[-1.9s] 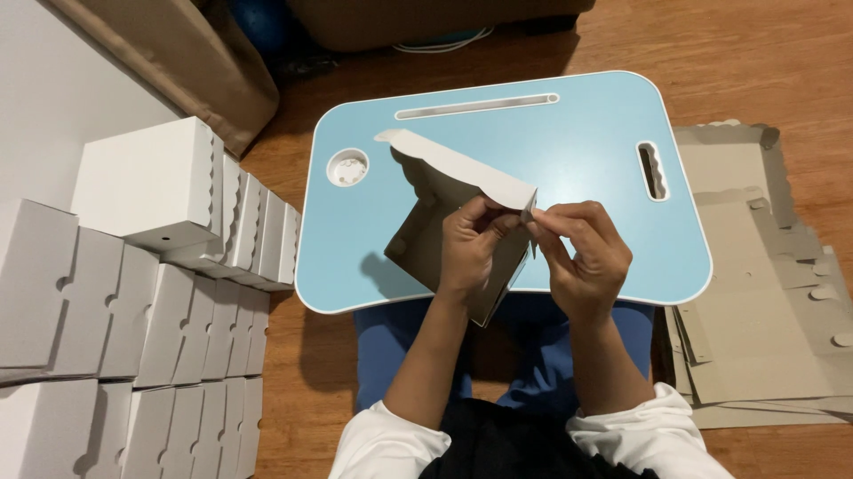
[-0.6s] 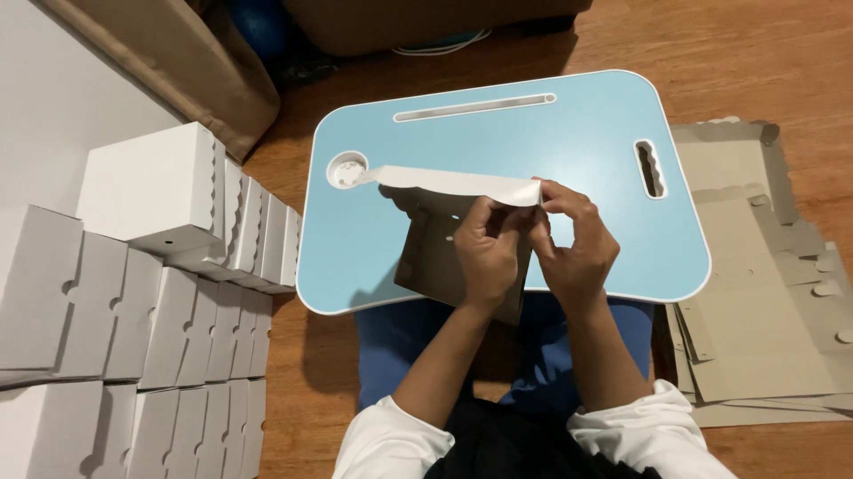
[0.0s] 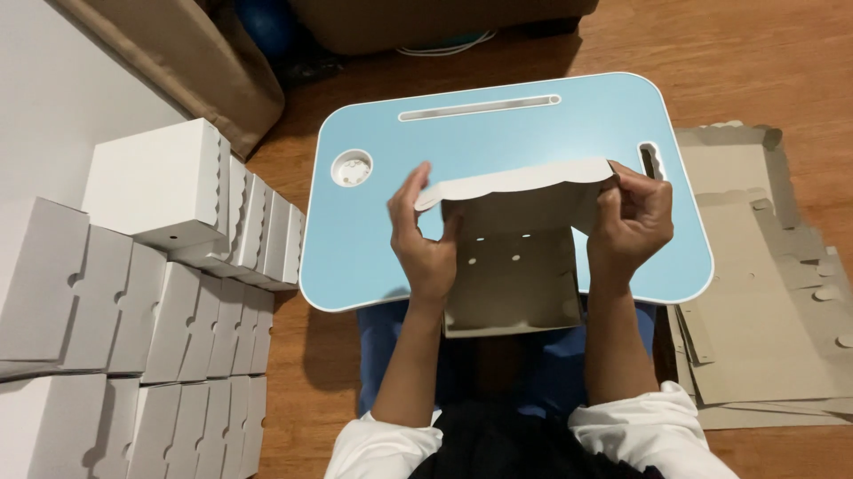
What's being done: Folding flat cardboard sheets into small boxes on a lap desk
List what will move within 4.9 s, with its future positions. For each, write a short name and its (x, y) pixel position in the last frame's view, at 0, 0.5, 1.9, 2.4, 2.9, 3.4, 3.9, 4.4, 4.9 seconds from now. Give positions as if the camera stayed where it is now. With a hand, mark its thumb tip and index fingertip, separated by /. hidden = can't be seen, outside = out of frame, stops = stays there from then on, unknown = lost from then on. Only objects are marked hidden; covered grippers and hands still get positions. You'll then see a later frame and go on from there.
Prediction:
white cardboard box with scalloped lid: (514, 246) (524, 255) (565, 256) (565, 257) (572, 252) (571, 244) (569, 241) (567, 235) (560, 219)
left hand: (460, 202)/(421, 167) (468, 217)/(463, 216) (530, 253)/(516, 241) (511, 255)/(522, 251) (522, 243)/(518, 238) (516, 225)/(515, 224) (526, 224)/(523, 219) (530, 220)/(524, 217) (523, 216)/(517, 219)
right hand: (611, 187)/(614, 181) (592, 163)/(601, 166) (522, 257)/(542, 239) (566, 241)/(567, 238) (531, 236)/(541, 238) (530, 229)/(539, 225) (538, 225)/(546, 222) (535, 219)/(538, 223) (544, 220)/(540, 219)

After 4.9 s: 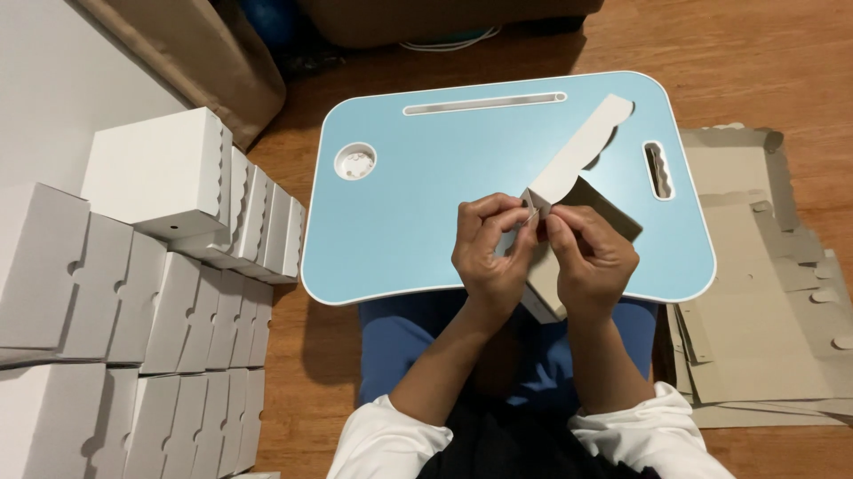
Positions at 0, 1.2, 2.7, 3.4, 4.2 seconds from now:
white cardboard box with scalloped lid: (570, 213) (578, 203) (514, 177) (496, 176) (498, 176)
left hand: (533, 210)/(528, 212) (540, 221)/(536, 196) (454, 159)/(447, 158) (425, 152)/(441, 139) (439, 173)/(430, 170)
right hand: (553, 214)/(549, 213) (549, 220)/(545, 196) (570, 120)/(572, 109) (541, 142)/(533, 128) (550, 147)/(548, 155)

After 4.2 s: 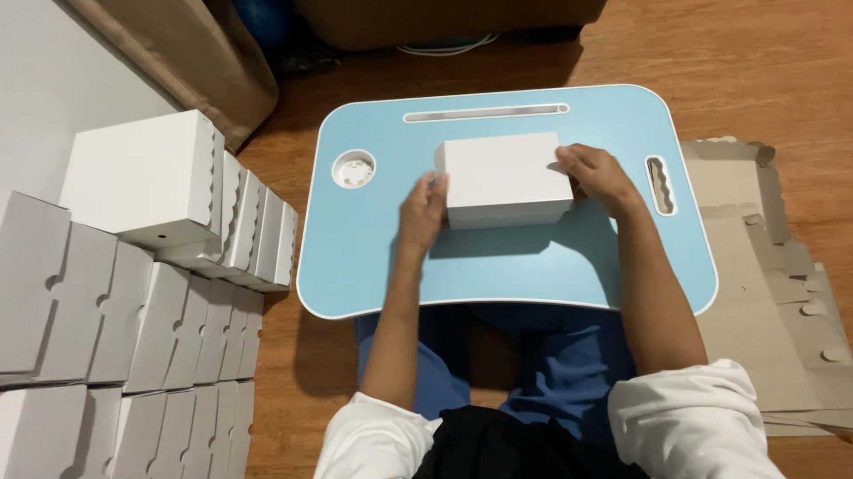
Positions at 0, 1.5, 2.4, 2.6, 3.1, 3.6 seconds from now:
white cardboard box with scalloped lid: (505, 180) (501, 137) stops
left hand: (446, 176)/(434, 173) (460, 162)/(448, 156) (455, 159)/(447, 169) (452, 152)/(433, 150) (451, 154)/(428, 119) (470, 135)/(444, 97)
right hand: (559, 152)/(555, 160) (547, 157)/(558, 126) (562, 139)/(561, 133) (558, 138)/(560, 134) (561, 134)/(567, 118) (548, 136)/(556, 104)

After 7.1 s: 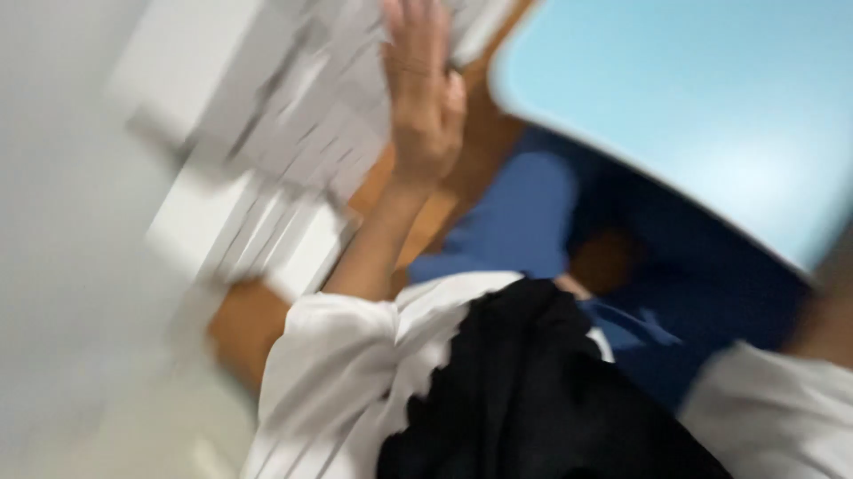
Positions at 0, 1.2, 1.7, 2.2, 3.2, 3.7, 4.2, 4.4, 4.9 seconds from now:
flat die-cut cardboard sheet: hidden (729, 141) (757, 128) (675, 118) (436, 92) (430, 100) (421, 110) (422, 106) (430, 108)
left hand: (448, 79)/(430, 29) (409, 69)/(388, 45) (408, 68)/(392, 41) (404, 71)/(388, 45) (392, 116)/(382, 75) (430, 220)/(429, 202) (412, 183)/(413, 161) (433, 192)/(447, 162) (453, 212)/(463, 176)

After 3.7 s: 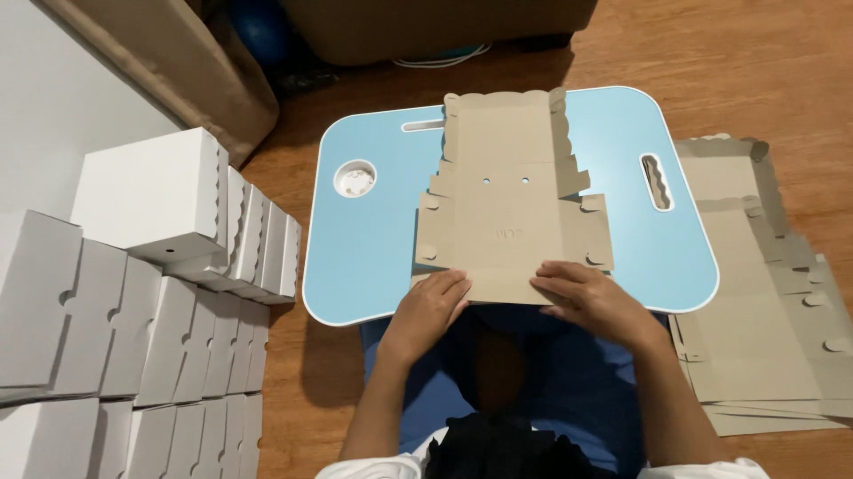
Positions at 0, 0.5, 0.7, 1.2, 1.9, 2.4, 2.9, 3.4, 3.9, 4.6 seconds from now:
flat die-cut cardboard sheet: (510, 202) (507, 210) (505, 207) (506, 208) (502, 220) (507, 196) (502, 190) (502, 187) (497, 190) (497, 192)
left hand: (469, 302)/(470, 285) (460, 264)/(465, 244) (477, 276)/(496, 252) (490, 299)/(508, 268) (435, 303)/(462, 286) (454, 216)/(458, 195) (501, 241)/(494, 204) (502, 242)/(490, 202) (500, 240)/(487, 204) (497, 165)/(498, 145)
right hand: (547, 310)/(534, 283) (570, 265)/(565, 245) (564, 259)/(560, 232) (523, 325)/(516, 268) (582, 299)/(564, 282) (572, 195)/(570, 185) (527, 196)/(530, 174) (523, 198)/(533, 168) (500, 148)/(508, 122) (501, 169)/(504, 168)

